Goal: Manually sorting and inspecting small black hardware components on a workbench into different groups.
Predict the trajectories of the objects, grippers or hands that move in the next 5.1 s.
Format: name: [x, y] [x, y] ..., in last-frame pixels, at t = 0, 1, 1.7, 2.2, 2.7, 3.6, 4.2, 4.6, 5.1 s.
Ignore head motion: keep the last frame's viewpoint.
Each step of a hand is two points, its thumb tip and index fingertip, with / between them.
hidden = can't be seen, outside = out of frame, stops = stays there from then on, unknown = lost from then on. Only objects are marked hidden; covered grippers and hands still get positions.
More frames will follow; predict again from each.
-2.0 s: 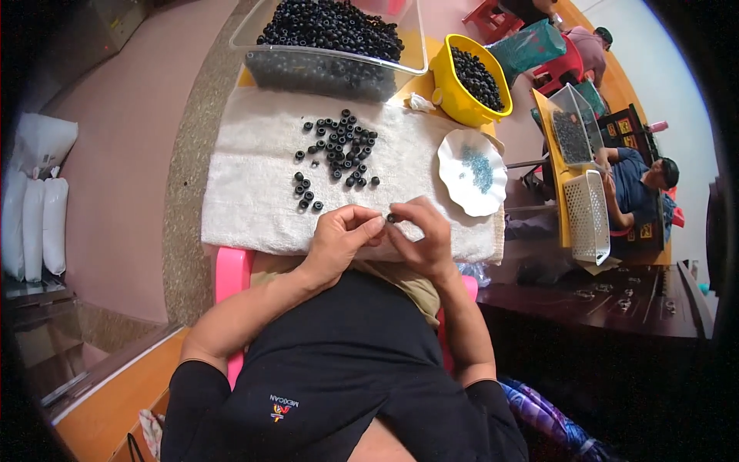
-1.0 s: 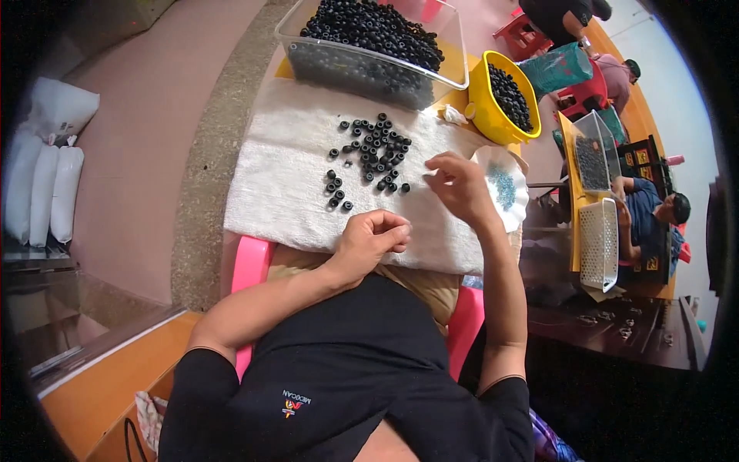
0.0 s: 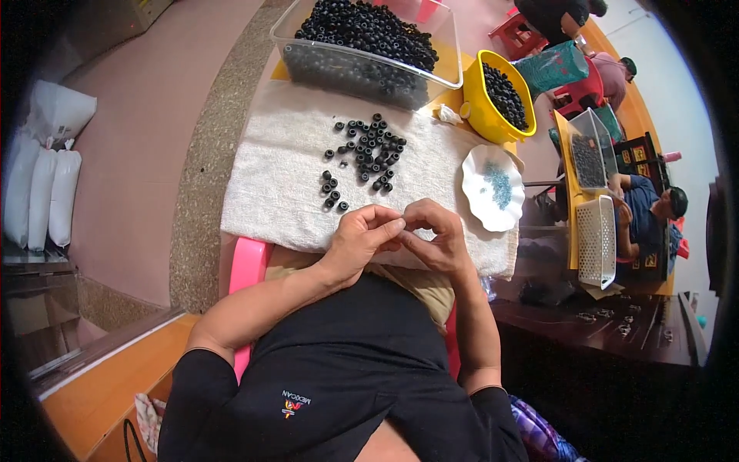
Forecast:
right hand: [400, 234]/[405, 222] [398, 240]/[404, 220] [499, 194]/[497, 184] [487, 195]/[483, 190] [492, 198]/[489, 189] [441, 235]/[436, 221] [424, 237]/[426, 228] [420, 237]/[416, 229] [416, 236]/[415, 230]

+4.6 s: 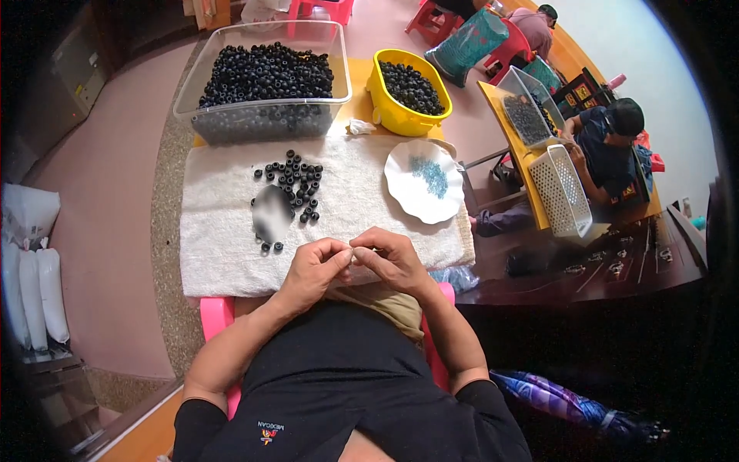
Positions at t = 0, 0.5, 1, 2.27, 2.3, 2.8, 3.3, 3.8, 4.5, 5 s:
right hand: [359, 253]/[353, 247] [356, 253]/[353, 247] [357, 257]/[353, 252] [355, 261]/[349, 253] [355, 261]/[350, 253] [423, 197]/[423, 189] [363, 257]/[355, 245] [358, 254]/[352, 246] [362, 255]/[358, 254] [361, 257]/[360, 256]

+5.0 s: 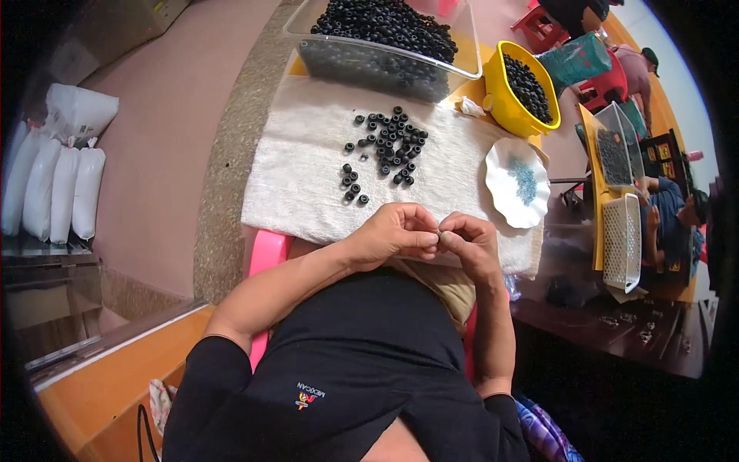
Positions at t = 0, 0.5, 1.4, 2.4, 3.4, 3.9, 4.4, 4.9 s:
tiny dark insert: [364, 157] [364, 157] [364, 157] hidden hidden [428, 218] hidden hidden
right hand: [442, 237]/[440, 235] [442, 241]/[442, 238] [436, 243]/[436, 229] [379, 157]/[376, 156] [434, 215]/[433, 207] [436, 220]/[434, 215] [443, 227]/[444, 224] [444, 240]/[443, 235]

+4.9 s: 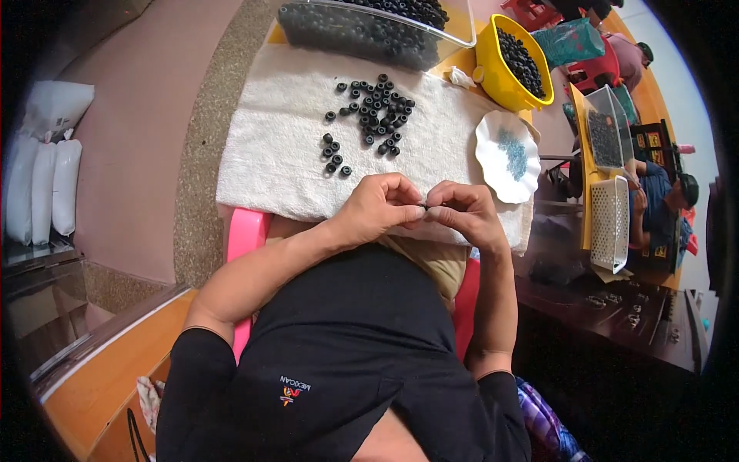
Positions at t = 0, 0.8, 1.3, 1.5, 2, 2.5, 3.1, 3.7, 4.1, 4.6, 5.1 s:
black ring-shaped cap: [426, 208] [424, 211] [424, 209] [424, 208] [424, 205] [426, 205] [426, 207] [426, 204] [466, 163] hidden hidden
right hand: [432, 215]/[431, 209] [434, 216]/[431, 213] [431, 219]/[429, 215] [432, 218]/[428, 211] [431, 216]/[433, 197] [422, 218]/[434, 196] [423, 214]/[441, 190] [421, 211]/[436, 191] [466, 170]/[473, 155] [485, 105]/[485, 93] [414, 141]/[408, 128]

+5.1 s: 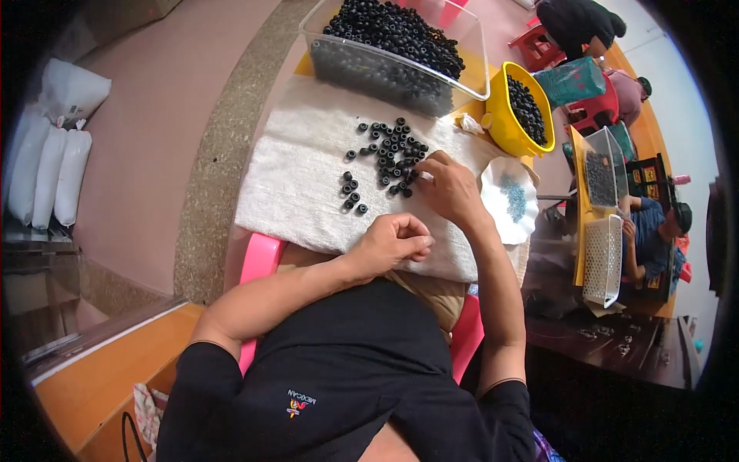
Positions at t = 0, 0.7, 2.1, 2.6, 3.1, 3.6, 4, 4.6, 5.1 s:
right hand: [424, 182]/[420, 170] [425, 192]/[426, 183] [424, 251]/[426, 229] [423, 248]/[427, 223] [494, 210]/[500, 199] [505, 200]/[502, 192] [502, 200]/[499, 196] [513, 201]/[513, 196] [433, 244]/[432, 238]

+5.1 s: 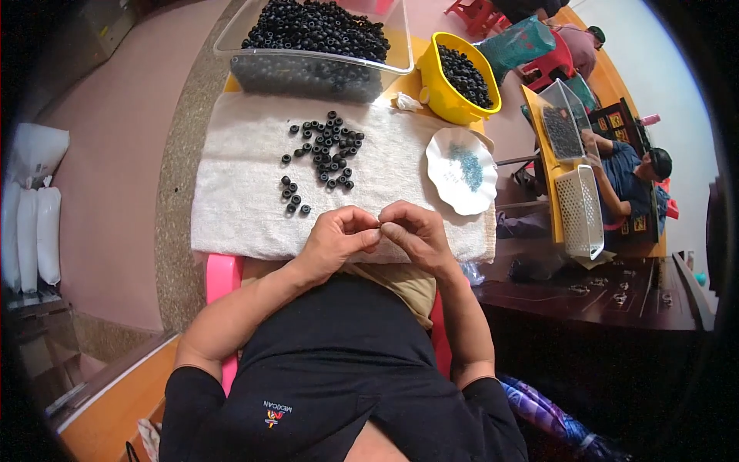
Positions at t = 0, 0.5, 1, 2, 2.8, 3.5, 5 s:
right hand: [384, 231]/[382, 225] [385, 231]/[384, 228] [388, 231]/[385, 233] [355, 178]/[349, 163] [340, 149]/[330, 136] [363, 161]/[357, 150] [331, 70]/[323, 71]

